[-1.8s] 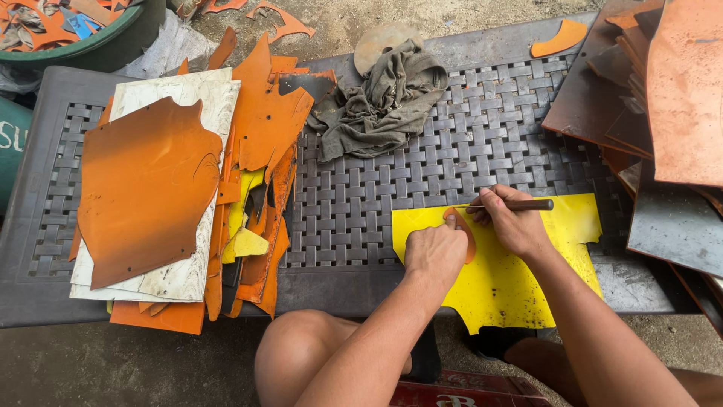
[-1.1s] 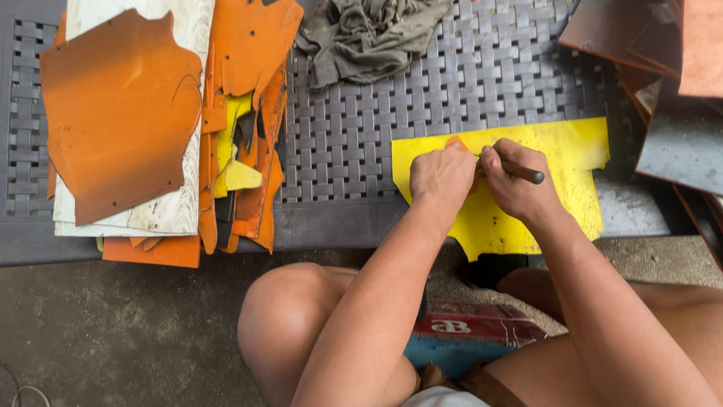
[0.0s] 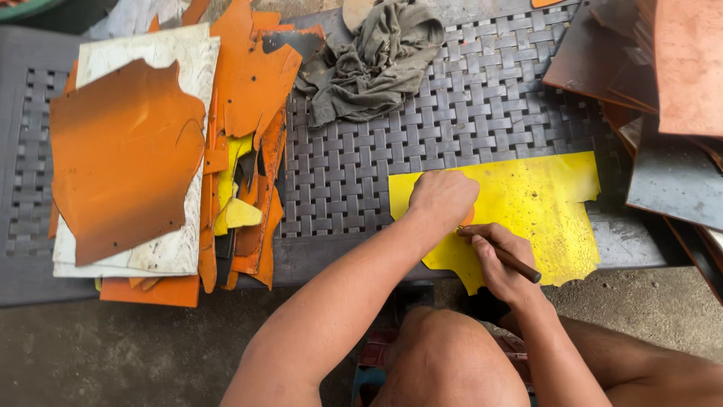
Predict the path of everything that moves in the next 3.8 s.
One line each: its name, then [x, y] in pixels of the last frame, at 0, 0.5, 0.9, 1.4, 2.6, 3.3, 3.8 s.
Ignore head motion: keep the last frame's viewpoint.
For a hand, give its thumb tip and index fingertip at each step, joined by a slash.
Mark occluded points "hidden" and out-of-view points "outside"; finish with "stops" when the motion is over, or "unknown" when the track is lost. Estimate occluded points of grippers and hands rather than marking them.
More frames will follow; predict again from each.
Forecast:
small curved orange template: [468, 214] [461, 201] [455, 192] [449, 180] [459, 211] [458, 204] [453, 199]
awl with brown wooden handle: [504, 256] [500, 252] [495, 254] [627, 186] [430, 177] [441, 137] [514, 122]
left hand: [458, 204]/[458, 200] [460, 201]/[461, 199] [462, 199]/[462, 198] [478, 198]/[476, 204] [489, 224]/[487, 227] [483, 230]/[477, 219] [483, 215]/[477, 202]
right hand: [479, 237]/[467, 232] [470, 235]/[463, 229] [468, 235]/[462, 230] [574, 148]/[559, 164] [415, 178]/[426, 173] [421, 149]/[438, 159] [486, 113]/[490, 131]

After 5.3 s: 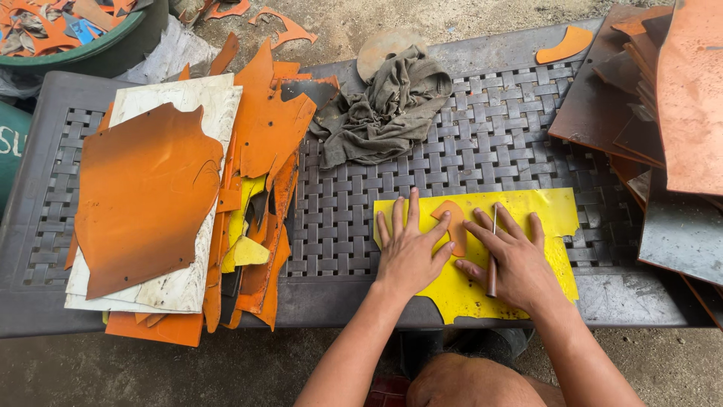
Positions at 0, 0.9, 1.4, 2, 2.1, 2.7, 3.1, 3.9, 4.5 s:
awl with brown wooden handle: [493, 253] [491, 252] [492, 255] [492, 253] [492, 253] [493, 254] [496, 256] [495, 259] [544, 222]
right hand: [460, 261]/[469, 223] [461, 253]/[468, 226] [460, 255]/[468, 228] [458, 254]/[467, 227] [458, 253]/[467, 227] [462, 255]/[469, 229] [464, 258]/[469, 233] [462, 261]/[468, 237] [508, 203]/[493, 198]

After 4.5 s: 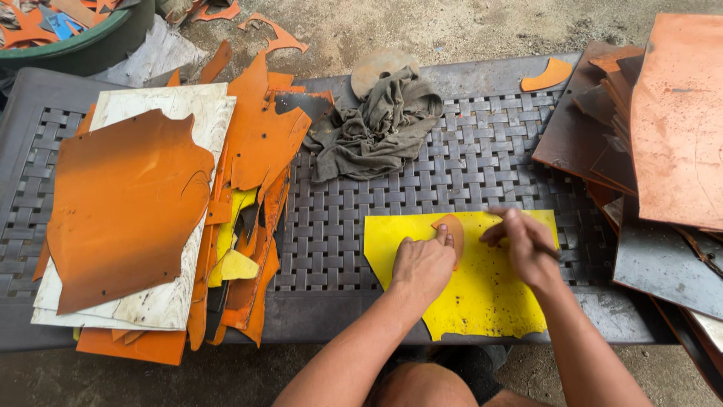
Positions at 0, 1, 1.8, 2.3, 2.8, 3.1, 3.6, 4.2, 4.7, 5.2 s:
small curved orange template: [454, 236] [452, 226] hidden hidden [452, 238] [450, 248] [455, 248] [447, 237] [445, 235] [432, 253]
awl with brown wooden handle: [533, 237] [501, 229] [459, 314] [472, 309] [511, 195] [443, 202] [431, 202] [450, 171] [451, 171] [543, 288]
left hand: [440, 253]/[442, 238] [443, 248]/[437, 247] [463, 232]/[464, 234] [468, 239]/[467, 238] [479, 260]/[472, 258] [495, 258]/[486, 255] [510, 256]/[499, 250] [460, 251]/[450, 241] [463, 249]/[457, 237] [426, 286]/[427, 257]
right hand: [499, 218]/[485, 212] [477, 210]/[470, 223] [443, 294]/[447, 275] [454, 291]/[456, 279] [468, 188]/[472, 202] [421, 220]/[444, 230] [415, 217]/[435, 223] [425, 176]/[435, 193] [427, 177]/[440, 192] [519, 266]/[523, 259]

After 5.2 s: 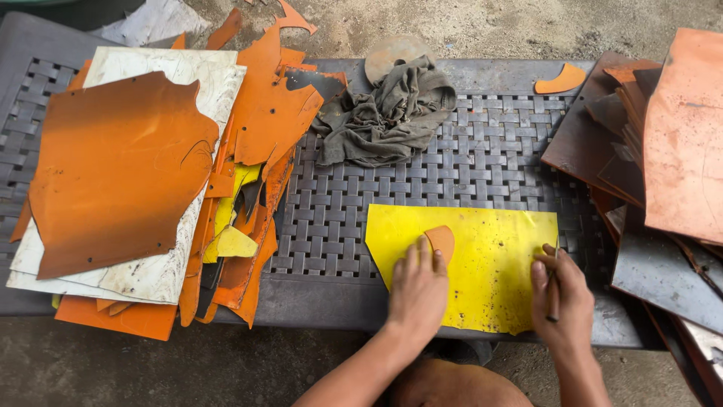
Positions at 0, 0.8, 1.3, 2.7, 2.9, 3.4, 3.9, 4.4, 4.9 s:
small curved orange template: [442, 243] [435, 271] [473, 245] [483, 229] stops
awl with brown wooden handle: [554, 285] [539, 287] [506, 281] [506, 263] stops
left hand: [433, 276]/[436, 247] [410, 254]/[425, 232] [468, 263]/[462, 230] [468, 238]/[476, 218] [468, 238]/[475, 219] [467, 238]/[475, 219] [456, 236]/[476, 217] stops
right hand: [531, 262]/[534, 255] [528, 271]/[532, 263] [482, 274]/[496, 252] [481, 260]/[488, 240] stops

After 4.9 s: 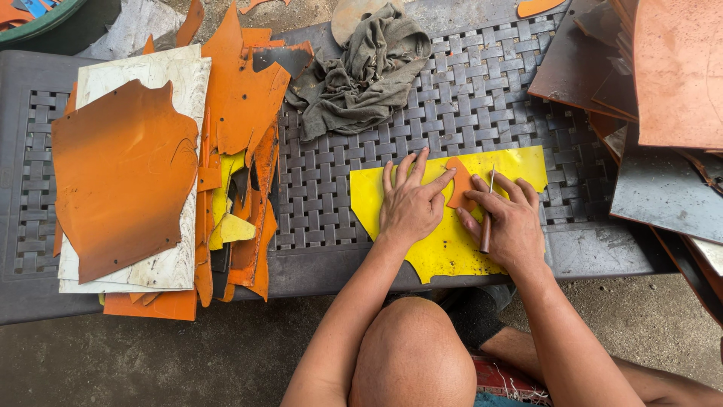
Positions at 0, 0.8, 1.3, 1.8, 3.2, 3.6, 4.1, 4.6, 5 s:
awl with brown wooden handle: [488, 213] [483, 215] [512, 153] [504, 159] [493, 248] [514, 244] [478, 131] [451, 154] [435, 148]
left hand: [438, 193]/[454, 172] [452, 193]/[459, 177] [455, 197]/[454, 198] [458, 197]/[454, 200] [466, 185]/[468, 184] [470, 180]/[472, 183] [488, 214]/[481, 210] [494, 214]/[485, 210] [496, 214]/[486, 209]
right hand: [459, 213]/[469, 194] [457, 215]/[465, 195] [487, 138]/[473, 150] [479, 146]/[468, 159] [464, 223]/[463, 226] [496, 216]/[495, 231] [441, 140]/[446, 151] [429, 167]/[442, 179] [421, 166]/[443, 168]

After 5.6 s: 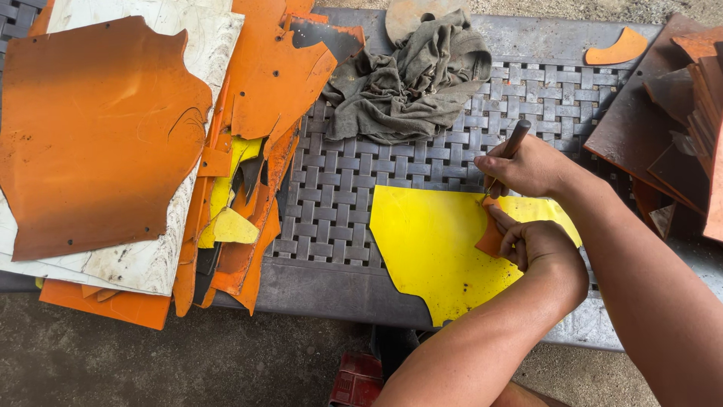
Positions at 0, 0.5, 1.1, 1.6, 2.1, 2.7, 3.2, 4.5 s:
small curved orange template: [493, 230] [490, 229] [484, 222] [435, 263] [448, 254] [510, 231] stops
awl with brown wooden handle: [506, 156] [500, 152] [602, 282] [564, 324] [581, 331] [535, 270] stops
yellow plastic sheet: [474, 256] [474, 256] [474, 256] [455, 258] stops
left hand: [520, 270]/[510, 260] [525, 271]/[513, 261] [502, 276]/[491, 269] [426, 288]/[412, 260] [446, 287]/[427, 248] [502, 260]/[496, 222] [500, 257]/[494, 221] [477, 243]/[492, 216]
right hand: [478, 160]/[486, 179] [474, 162]/[484, 179] [570, 249]/[571, 244] [552, 300]/[563, 291] [570, 301]/[568, 289] [502, 271]/[518, 240] [499, 269]/[515, 238] [496, 270]/[510, 242]

